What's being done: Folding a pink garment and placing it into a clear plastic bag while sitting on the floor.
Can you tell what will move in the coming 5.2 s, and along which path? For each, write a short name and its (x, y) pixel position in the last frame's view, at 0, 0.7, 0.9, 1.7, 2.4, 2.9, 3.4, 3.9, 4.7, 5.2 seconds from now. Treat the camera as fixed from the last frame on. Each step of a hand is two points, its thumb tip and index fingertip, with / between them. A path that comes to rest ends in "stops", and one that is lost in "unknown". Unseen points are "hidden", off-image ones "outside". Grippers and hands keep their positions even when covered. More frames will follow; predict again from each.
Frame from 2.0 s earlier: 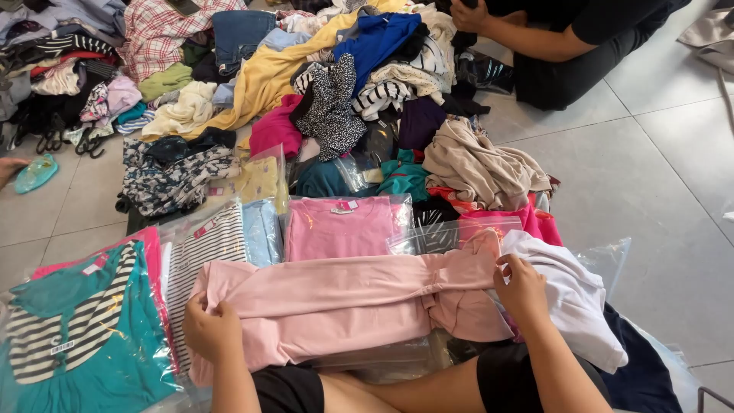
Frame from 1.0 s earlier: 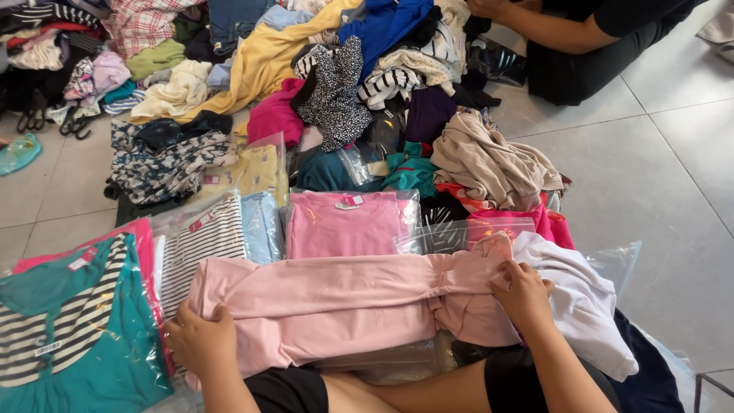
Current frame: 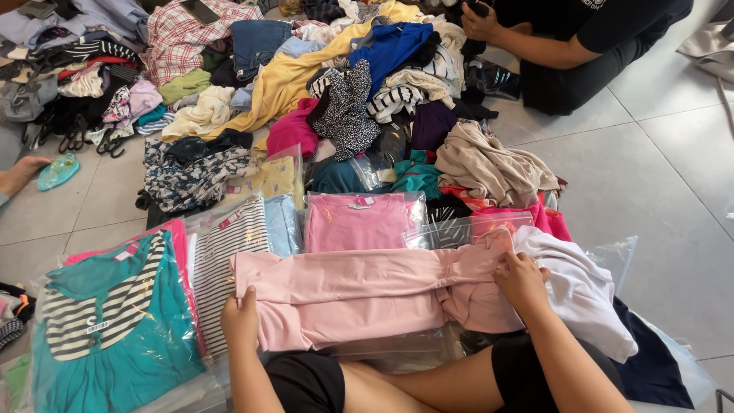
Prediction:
light pink ruffled garment: (369, 295) (370, 293) (368, 293) (345, 296) (346, 294) (346, 296) (349, 295) (351, 297) (335, 276) (333, 272)
left hand: (251, 291)/(248, 292) (247, 287)/(253, 278) (237, 288)/(248, 284) (205, 290)/(221, 278) (205, 292)/(217, 285) (207, 293)/(218, 286) (207, 295)/(218, 287) (216, 291)/(227, 286) (214, 284)/(225, 272) (213, 284)/(227, 268)
right hand: (495, 272)/(502, 263) (494, 276)/(498, 264) (495, 276)/(501, 264) (487, 272)/(490, 260) (461, 286)/(462, 274) (472, 274)/(470, 237) (481, 256)/(483, 232) (481, 259)/(486, 239) (577, 323)/(580, 318) (578, 318)/(578, 315)

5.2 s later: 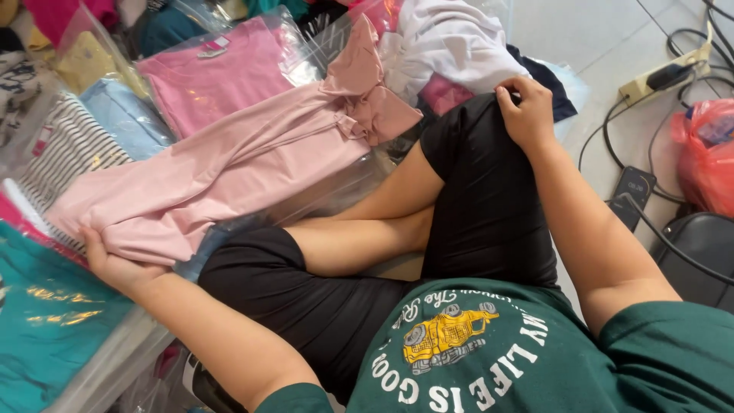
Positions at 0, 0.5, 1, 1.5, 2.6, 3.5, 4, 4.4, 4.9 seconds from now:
light pink ruffled garment: (239, 158) (260, 167) (271, 171) (269, 172) (266, 175) (272, 175) (282, 168) (321, 144) (333, 147)
left hand: (85, 232)/(94, 208) (100, 235)/(110, 225) (112, 242)/(125, 228) (112, 247)/(119, 236) (114, 249)/(129, 237) (121, 242)/(135, 228) (131, 214)/(135, 201) (352, 111)/(327, 90) (278, 169)/(249, 149)
right hand: (501, 92)/(500, 89) (514, 105)/(514, 100) (483, 109)/(479, 90) (393, 75)/(401, 60) (386, 85)/(381, 61) (376, 97)/(366, 77) (379, 98)/(368, 80) (361, 97)/(341, 103) (373, 124)/(367, 86)

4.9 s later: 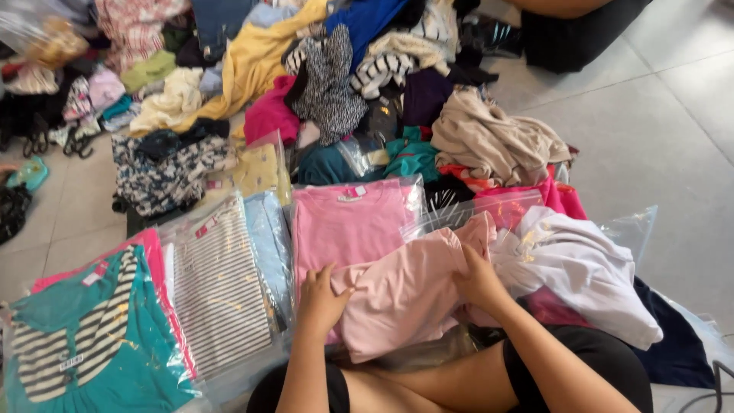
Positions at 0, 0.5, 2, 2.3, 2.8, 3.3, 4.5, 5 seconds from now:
left hand: (352, 292)/(335, 265) (349, 297)/(325, 289) (358, 318)/(336, 309) (368, 307)/(350, 299) (360, 283)/(339, 268) (353, 294)/(345, 284) stops
right hand: (453, 279)/(457, 244) (445, 277)/(443, 250) stops

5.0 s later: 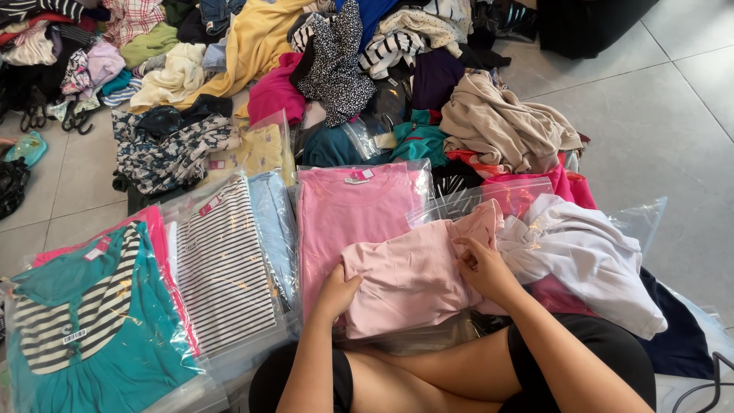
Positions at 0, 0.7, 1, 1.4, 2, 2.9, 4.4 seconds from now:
light pink ruffled garment: (415, 275) (414, 275) (415, 275) (415, 275) (416, 274) (416, 274) (401, 264)
left hand: (362, 281)/(354, 268) (362, 285)/(351, 269) (361, 285)/(351, 268) (363, 286)/(351, 269) (363, 282)/(349, 266) (363, 282)/(352, 269) (334, 260)/(319, 245)

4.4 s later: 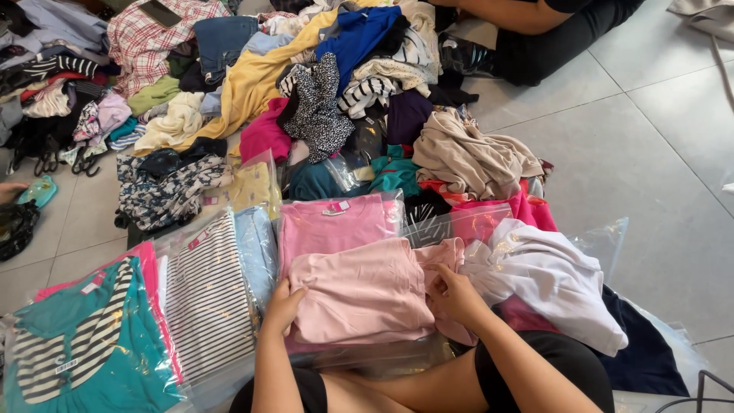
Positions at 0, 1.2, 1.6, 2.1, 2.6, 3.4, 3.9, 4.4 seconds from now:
light pink ruffled garment: (373, 293) (372, 294) (373, 291) (365, 295) (260, 286) (237, 301) stops
left hand: (306, 290)/(294, 275) (305, 297)/(292, 294) (303, 294)/(293, 288) (295, 266)/(288, 249) (157, 291)/(121, 276) (285, 298)/(283, 280) (289, 295)/(290, 283) (289, 297)/(290, 284)
right hand: (433, 293)/(425, 268) (449, 284)/(447, 268) (453, 283)/(451, 266) (455, 285)/(453, 270) (445, 290)/(441, 275) stops

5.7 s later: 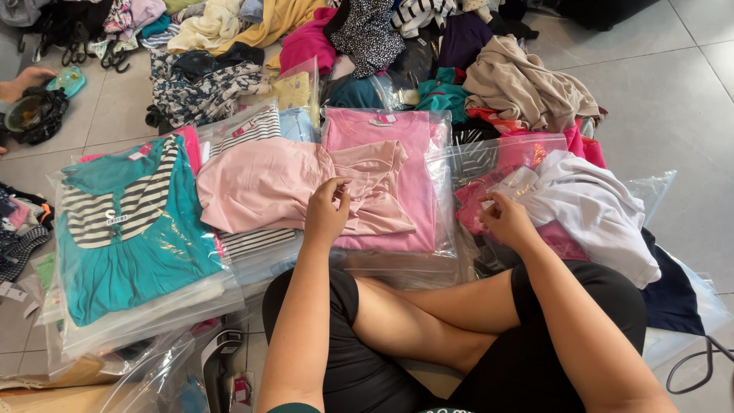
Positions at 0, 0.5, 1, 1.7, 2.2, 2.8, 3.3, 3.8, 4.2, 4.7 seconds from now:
left hand: (347, 194)/(351, 182) (347, 195)/(352, 183) (346, 195)/(351, 182) (348, 196)/(354, 184) (349, 199)/(354, 186) (350, 200)/(355, 187) (348, 201)/(351, 187) (359, 201)/(360, 187) stops
right hand: (484, 218)/(481, 204) (484, 221)/(480, 206) (484, 220)/(481, 206) (485, 221)/(481, 206) (486, 221)/(480, 205) (467, 225)/(462, 210) (454, 231)/(447, 213) (448, 237)/(438, 217) stops

